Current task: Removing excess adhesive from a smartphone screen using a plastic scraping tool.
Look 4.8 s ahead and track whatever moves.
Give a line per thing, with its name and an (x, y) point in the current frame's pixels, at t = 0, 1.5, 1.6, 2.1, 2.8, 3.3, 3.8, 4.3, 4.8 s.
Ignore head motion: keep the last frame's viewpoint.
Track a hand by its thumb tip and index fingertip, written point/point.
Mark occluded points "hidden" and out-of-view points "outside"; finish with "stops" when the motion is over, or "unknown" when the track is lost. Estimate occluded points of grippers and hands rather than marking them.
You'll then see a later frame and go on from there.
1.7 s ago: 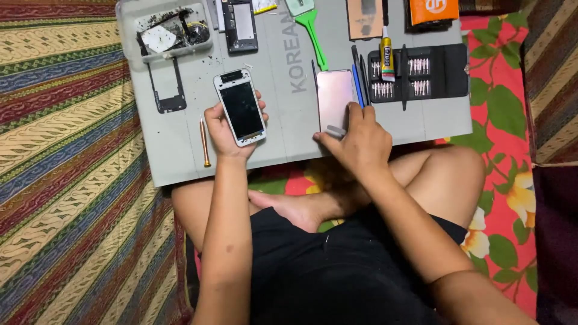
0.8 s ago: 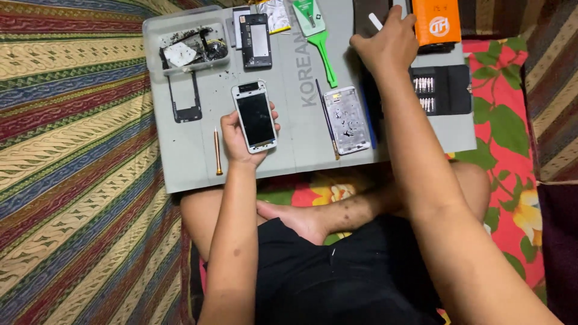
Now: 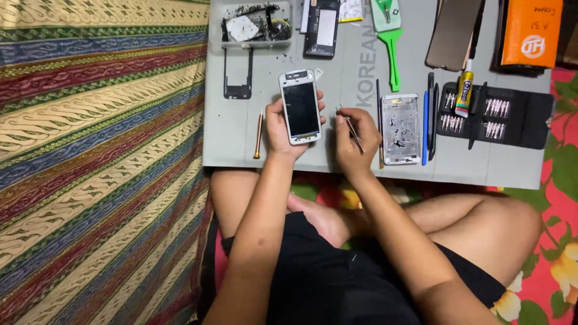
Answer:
white smartphone: (300, 107) (231, 122) (229, 126) (226, 124) (223, 132) stops
metal tweezers: (353, 133) (342, 134) (340, 135) (350, 133) (331, 138) (330, 137) (337, 134) (336, 137) (331, 136)
gold precision screwdriver: (259, 135) (259, 135) (259, 135) (259, 135) (259, 135) (265, 123) (293, 106) (299, 107) (304, 110)
left hand: (282, 99)/(309, 87) (234, 110)/(223, 103) (231, 113)/(218, 107) (244, 125)/(209, 111) (262, 134)/(249, 128) (265, 133)/(259, 126) (294, 108)/(293, 102) (302, 109)/(297, 97) (305, 112)/(300, 103)
right hand: (341, 115)/(343, 111) (332, 120)/(335, 124) (330, 121)/(332, 125) (340, 118)/(341, 123) (319, 126)/(321, 130) (317, 126)/(321, 126) (323, 120)/(326, 116) (322, 122)/(319, 117) (315, 125)/(320, 120)

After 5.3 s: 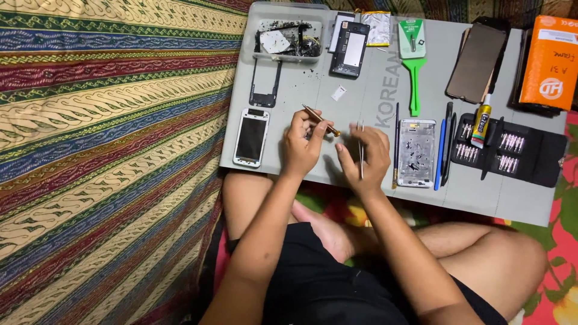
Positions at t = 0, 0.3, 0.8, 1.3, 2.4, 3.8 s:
metal tweezers: (361, 153) (361, 153) (347, 153) (349, 155) (356, 163) (348, 165)
gold precision screwdriver: (321, 120) (321, 120) (325, 123) (323, 123) (363, 127) (363, 123)
left hand: (322, 121)/(318, 115) (322, 122)/(318, 115) (324, 124)/(321, 116) (321, 123)/(315, 111) (311, 123)/(314, 105) (342, 103)/(330, 91)
right hand: (336, 142)/(351, 135) (338, 143)/(350, 135) (332, 139)/(338, 132) (330, 142)/(341, 137) (344, 138)/(350, 146) (346, 143)/(346, 148)

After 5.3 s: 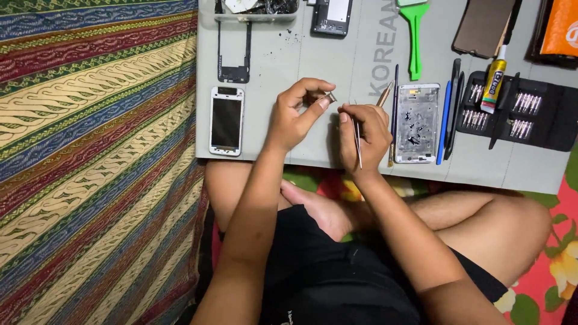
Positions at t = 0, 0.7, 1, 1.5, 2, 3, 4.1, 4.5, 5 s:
small silver SIM tray: (329, 97) (329, 98) (328, 99) (325, 102) (317, 105) (319, 104) (327, 91) (329, 97) (331, 105)
left hand: (328, 100)/(332, 88) (325, 100)/(325, 87) (325, 101)/(326, 93) (320, 102)/(321, 97) (315, 105)/(315, 101) (314, 104)/(316, 96) (323, 90)/(321, 88) (324, 96)/(322, 93) (325, 101)/(326, 99)
right hand: (344, 112)/(341, 109) (346, 113)/(344, 108) (342, 114)/(350, 110) (342, 113)/(350, 112) (340, 113)/(349, 110) (340, 113)/(345, 109) (345, 116)/(355, 108) (340, 115)/(346, 110) (343, 115)/(346, 110)

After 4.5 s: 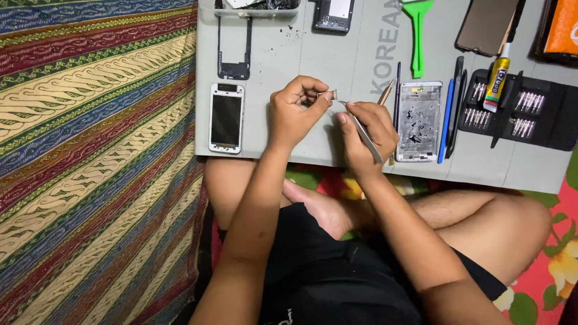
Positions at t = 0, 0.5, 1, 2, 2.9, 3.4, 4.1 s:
small silver SIM tray: (331, 95) (333, 103) (338, 107) (338, 109) (338, 109) (326, 86) (226, 101)
left hand: (326, 94)/(323, 90) (327, 99)/(328, 96) (330, 106)/(332, 101) (330, 107)/(332, 103) (330, 106)/(332, 102) (319, 86)/(323, 82) (225, 106)/(220, 101)
right hand: (342, 113)/(348, 107) (345, 113)/(348, 108) (349, 115)/(352, 115) (347, 116)/(350, 118) (348, 116)/(351, 119) (345, 110)/(349, 110) (344, 114)/(347, 116)

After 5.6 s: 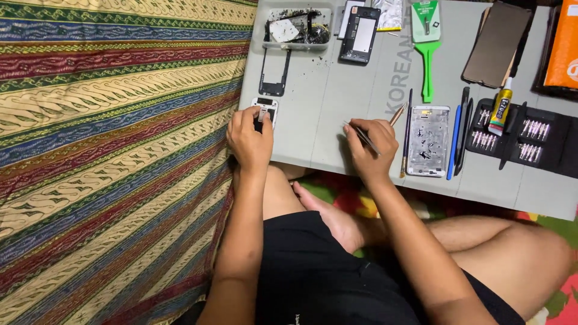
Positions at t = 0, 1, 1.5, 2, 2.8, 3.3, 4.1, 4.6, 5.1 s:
metal tweezers: (363, 137) (371, 139) (371, 138) (371, 139) (373, 144) (378, 147) (358, 138) (363, 137) (366, 138)
left hand: (266, 115)/(259, 108) (336, 109)/(340, 107) (337, 110)/(338, 110) (344, 117)/(344, 111) (347, 126)/(343, 125) (336, 120)/(335, 121) (321, 108)/(326, 114) (344, 82)/(329, 73) (368, 58)/(348, 33)
right hand: (348, 124)/(352, 123) (357, 123)/(363, 122) (357, 122)/(364, 122) (355, 123)/(364, 120) (355, 132)/(359, 131) (360, 131)/(362, 134) (346, 127)/(349, 123) (351, 124)/(353, 122) (357, 126)/(359, 124)

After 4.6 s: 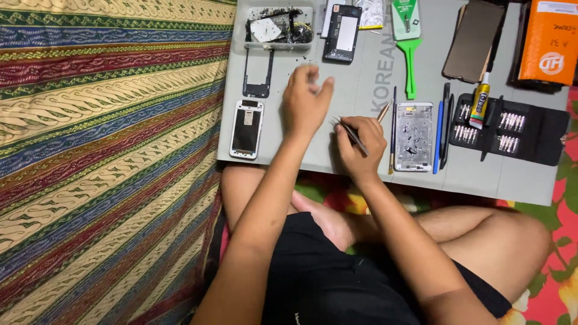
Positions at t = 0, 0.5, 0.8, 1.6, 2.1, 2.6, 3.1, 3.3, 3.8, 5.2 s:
metal tweezers: (352, 136) (355, 137) (360, 137) (343, 139) (337, 134) (339, 131) stops
black phone with exposed back: (342, 33) (347, 32) (330, 67) (316, 123) stops
left hand: (330, 81)/(315, 73) (352, 56)/(331, 32) (337, 92)/(314, 83) (327, 148)/(301, 128) (323, 146)/(302, 128) stops
right hand: (339, 123)/(342, 122) (346, 126)/(347, 123) (348, 122)/(351, 122) (324, 131)/(327, 130) (319, 129)/(322, 127) (319, 130)/(321, 128) (317, 131)/(321, 129) (318, 130)/(321, 128) stops

